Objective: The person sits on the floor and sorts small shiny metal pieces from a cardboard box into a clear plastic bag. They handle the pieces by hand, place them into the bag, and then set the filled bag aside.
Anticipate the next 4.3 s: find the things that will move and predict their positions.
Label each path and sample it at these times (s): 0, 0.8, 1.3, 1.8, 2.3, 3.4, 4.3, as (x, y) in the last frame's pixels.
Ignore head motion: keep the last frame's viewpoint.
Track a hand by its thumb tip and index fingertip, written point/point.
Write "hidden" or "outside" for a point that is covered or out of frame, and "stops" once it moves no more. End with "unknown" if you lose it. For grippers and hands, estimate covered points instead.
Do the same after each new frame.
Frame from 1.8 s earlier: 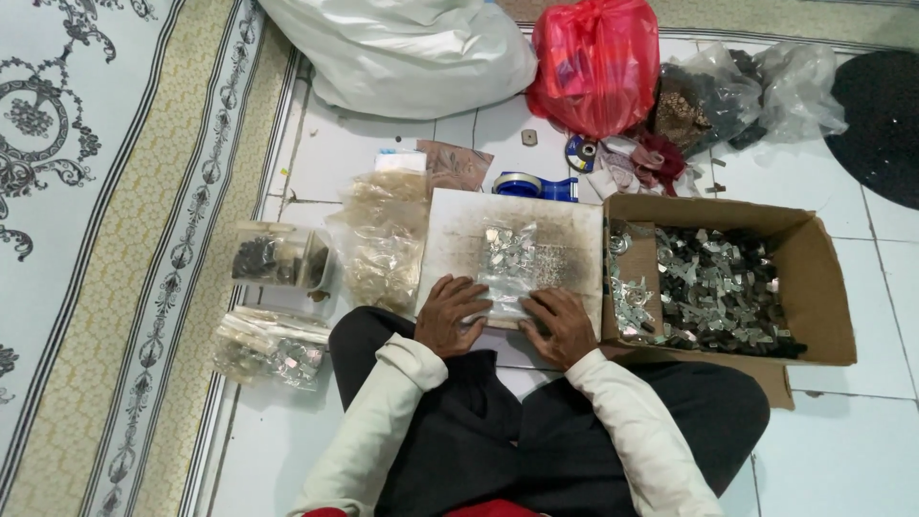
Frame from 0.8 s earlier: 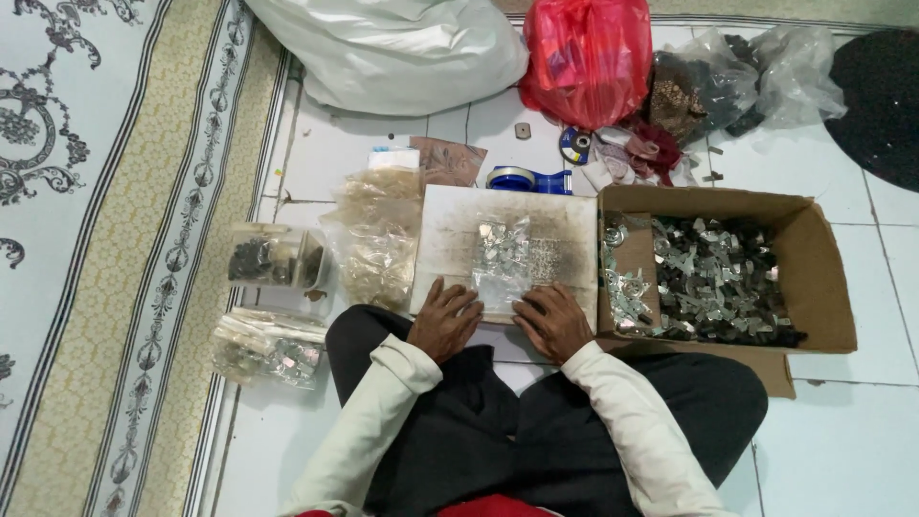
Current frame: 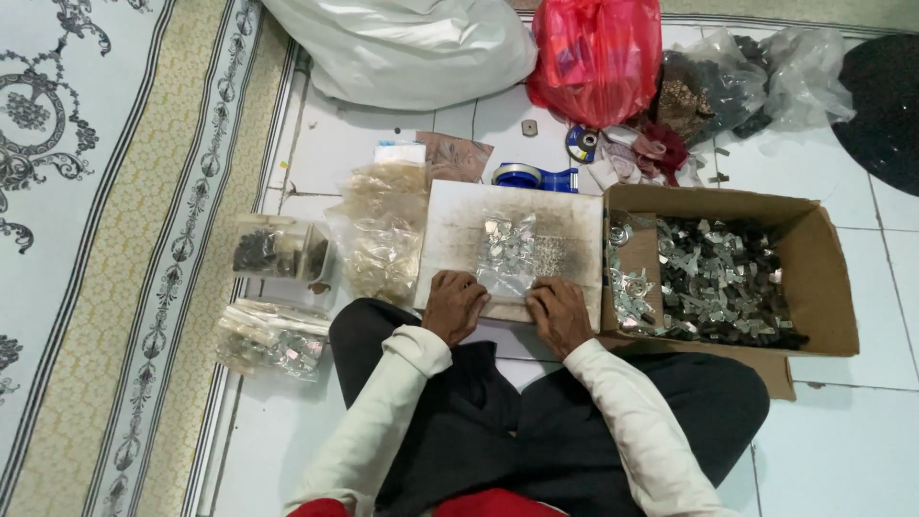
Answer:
left hand: (488, 296)/(483, 296) (486, 294)/(481, 283) (493, 304)/(492, 298) (494, 295)/(491, 291) (490, 283)/(489, 279) (490, 292)/(490, 288) (489, 264)/(486, 259)
right hand: (527, 298)/(531, 299) (529, 296)/(537, 287) (518, 306)/(518, 296) (521, 298)/(521, 289) (526, 288)/(528, 277) (518, 288)/(524, 285) (528, 274)/(532, 264)

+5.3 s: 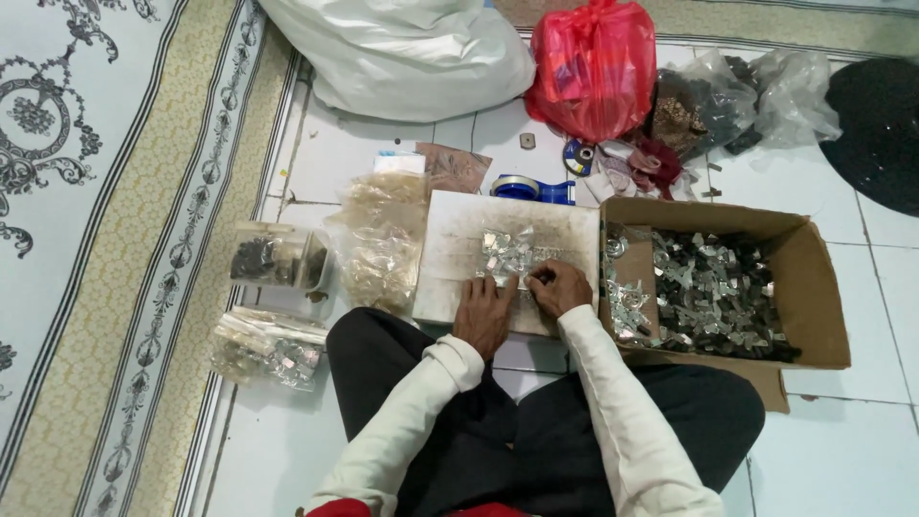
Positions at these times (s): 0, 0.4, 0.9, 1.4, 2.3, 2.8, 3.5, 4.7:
left hand: (506, 302)/(516, 275) (514, 306)/(512, 277) (509, 306)/(504, 292) (511, 309)/(512, 275) stops
right hand: (528, 282)/(533, 276) (536, 267)/(530, 254) (487, 268)/(476, 242) (567, 188)/(560, 185) (569, 188)/(579, 186) (582, 195)/(586, 189) (570, 195)/(592, 166) (533, 235)/(514, 192)

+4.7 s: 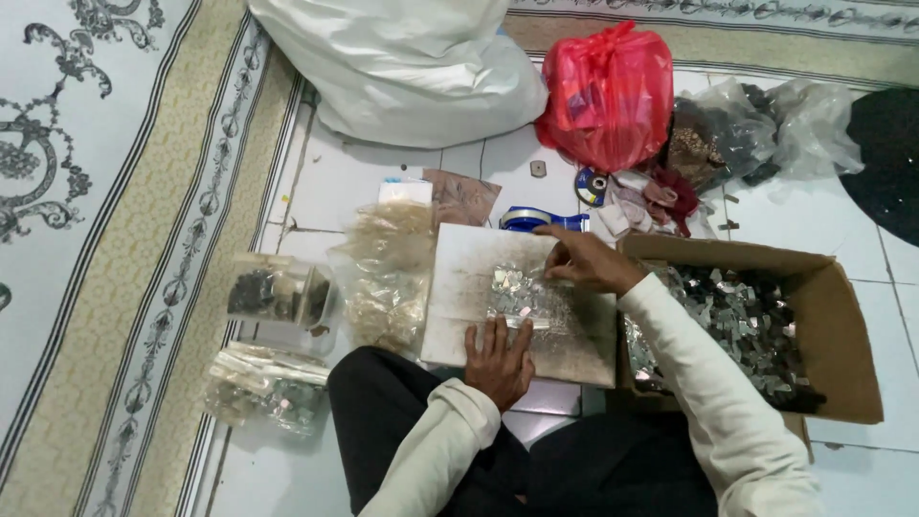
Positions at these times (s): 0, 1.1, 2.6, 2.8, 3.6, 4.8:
clear plastic bag of shiny metal pieces: (517, 294) (505, 308) (516, 298) (515, 300) (532, 298) (505, 349)
left hand: (526, 353)/(529, 321) (527, 359)/(524, 332) (528, 358)/(526, 327) (528, 358)/(528, 327) (522, 289)/(518, 259) (503, 344)/(499, 330)
right hand: (548, 277)/(529, 231) (528, 313)/(491, 267) (527, 300)/(516, 238) (545, 270)/(544, 232) (535, 325)/(552, 314) (528, 363)/(535, 342)

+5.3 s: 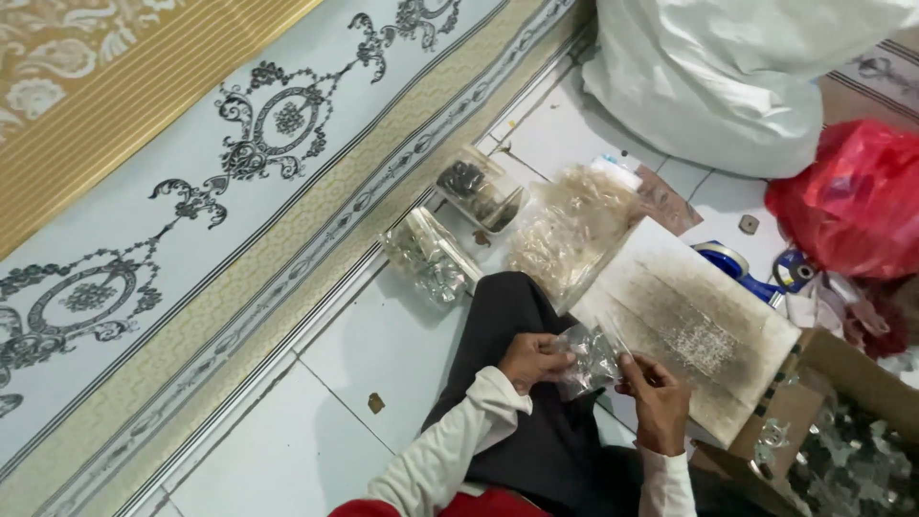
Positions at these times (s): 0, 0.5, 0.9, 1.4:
clear plastic bag of shiny metal pieces: (590, 358) (541, 354) (513, 337) (486, 310)
left hand: (575, 355)/(574, 348) (525, 359)/(518, 346) (493, 341)/(491, 338) (463, 317)/(461, 320)
right hand: (624, 356)/(627, 351) (573, 357)/(570, 349) (544, 338)/(543, 332) (517, 304)/(520, 296)

